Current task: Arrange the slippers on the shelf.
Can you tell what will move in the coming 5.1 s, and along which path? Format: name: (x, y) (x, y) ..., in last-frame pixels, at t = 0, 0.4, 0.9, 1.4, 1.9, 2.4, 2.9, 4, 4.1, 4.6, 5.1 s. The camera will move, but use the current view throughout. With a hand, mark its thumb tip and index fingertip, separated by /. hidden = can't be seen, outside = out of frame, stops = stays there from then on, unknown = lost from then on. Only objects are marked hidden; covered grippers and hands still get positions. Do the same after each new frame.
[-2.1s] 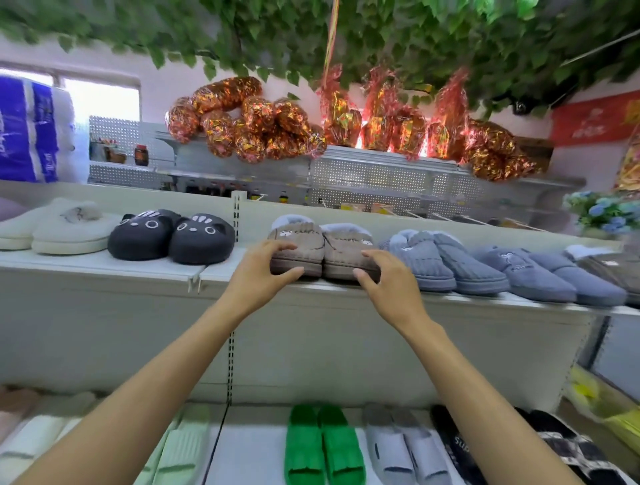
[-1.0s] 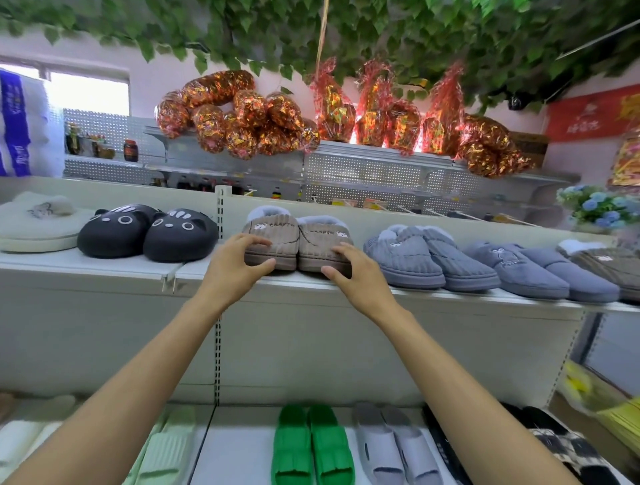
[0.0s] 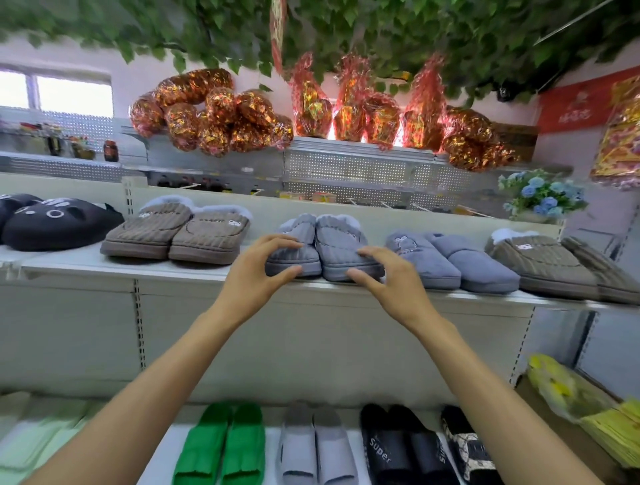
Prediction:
pair of blue-gray ribbed slippers: (322, 247) (317, 245) (306, 242) (306, 242) (306, 242) (306, 242) (306, 242) (306, 242) (306, 242) hidden hidden
pair of lavender plush slippers: (450, 262) (450, 262) (450, 262) (441, 260) (437, 257) (436, 257) (436, 257) (436, 257) (436, 257) hidden hidden
pair of olive-brown ribbed slippers: (562, 267) (562, 267) (562, 267) (562, 267) (562, 267) (562, 267) (547, 266) (561, 266) (561, 266) hidden hidden
pair of black and beige patterned slides: (470, 450) (470, 450) (470, 450) (470, 450) (470, 450) (470, 450) (470, 450) (470, 450) (470, 450) (490, 453) (486, 447)
left hand: (299, 268)/(300, 248) (299, 266)/(297, 247) (350, 275)/(356, 257) (444, 283)/(440, 263) (449, 276)/(439, 260) (529, 277)/(530, 261) (590, 295)/(583, 274) (565, 405)/(565, 388) (550, 435)/(545, 414) outside/(494, 462) outside/(489, 453)
right hand: (351, 272)/(357, 254) (347, 267)/(351, 250) (400, 254)/(398, 244) (483, 282)/(481, 263) (476, 278)/(474, 258) (550, 268)/(545, 253) (617, 291)/(619, 269) (591, 396)/(585, 381) (577, 425)/(568, 410) outside/(529, 456) outside/(524, 453)

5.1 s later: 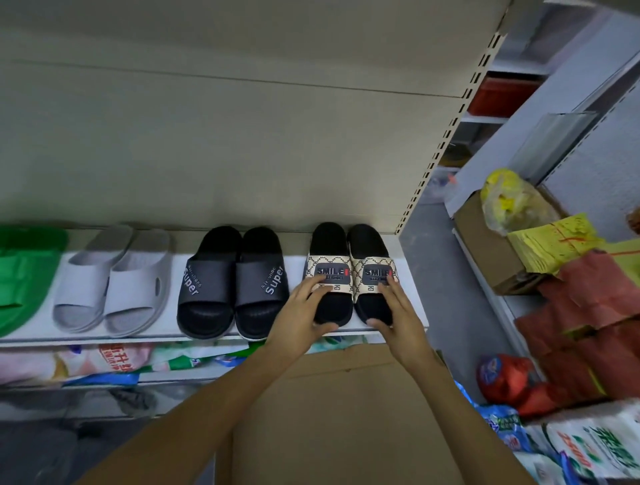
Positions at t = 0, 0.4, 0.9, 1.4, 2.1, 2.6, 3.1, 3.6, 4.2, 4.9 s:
pair of black Super slides: (234, 282) (234, 282) (236, 281) (235, 277) (248, 273) stops
pair of light gray slides: (113, 281) (113, 281) (113, 281) (113, 281) (112, 280) (130, 273) (143, 267) stops
pair of bright green slides: (22, 275) (22, 275) (22, 275) (22, 275) (22, 275) (22, 275) (22, 275) (14, 285) (15, 271) (3, 271)
left hand: (338, 325)/(331, 287) (247, 320)/(248, 298) (206, 339)/(196, 297) (186, 326)/(184, 294) (53, 332)/(52, 304) (70, 330)/(69, 296) (16, 322)/(21, 298) outside outside outside
right hand: (368, 319)/(381, 285) (284, 319)/(288, 291) (248, 335)/(260, 290) (230, 318)/(242, 287) (101, 334)/(113, 296) (116, 329)/(122, 295) (75, 322)/(88, 288) outside outside outside

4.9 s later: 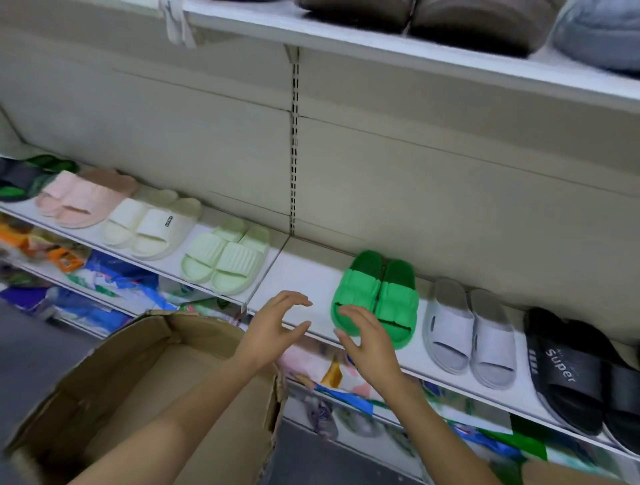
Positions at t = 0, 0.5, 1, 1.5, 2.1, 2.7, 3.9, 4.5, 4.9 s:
left hand: (308, 322)/(310, 305) (197, 298)/(199, 277) (184, 283)/(186, 257) (196, 269)/(197, 244) (162, 251)/(167, 239) (101, 236)/(108, 214) (106, 236)/(117, 206) (32, 203)/(36, 183) (17, 207)/(27, 183)
right hand: (337, 328)/(337, 310) (224, 308)/(236, 293) (215, 287)/(234, 264) (224, 278)/(243, 259) (199, 260)/(207, 250) (129, 244)/(150, 223) (131, 239)/(159, 223) (61, 215)/(82, 204) (46, 218)/(65, 199)

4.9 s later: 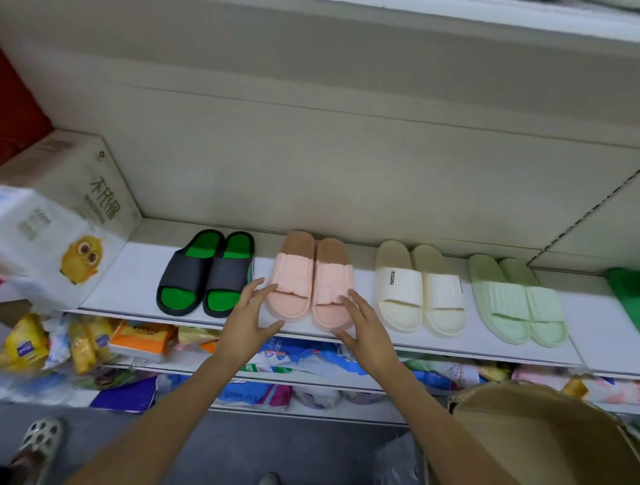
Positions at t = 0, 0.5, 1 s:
pair of pink slides: (312, 279) (313, 273) (304, 269)
left hand: (282, 324)/(278, 288) (288, 315)/(281, 282) (200, 304)/(203, 280)
right hand: (334, 330)/(340, 297) (333, 315)/(341, 289) (268, 299)/(265, 276)

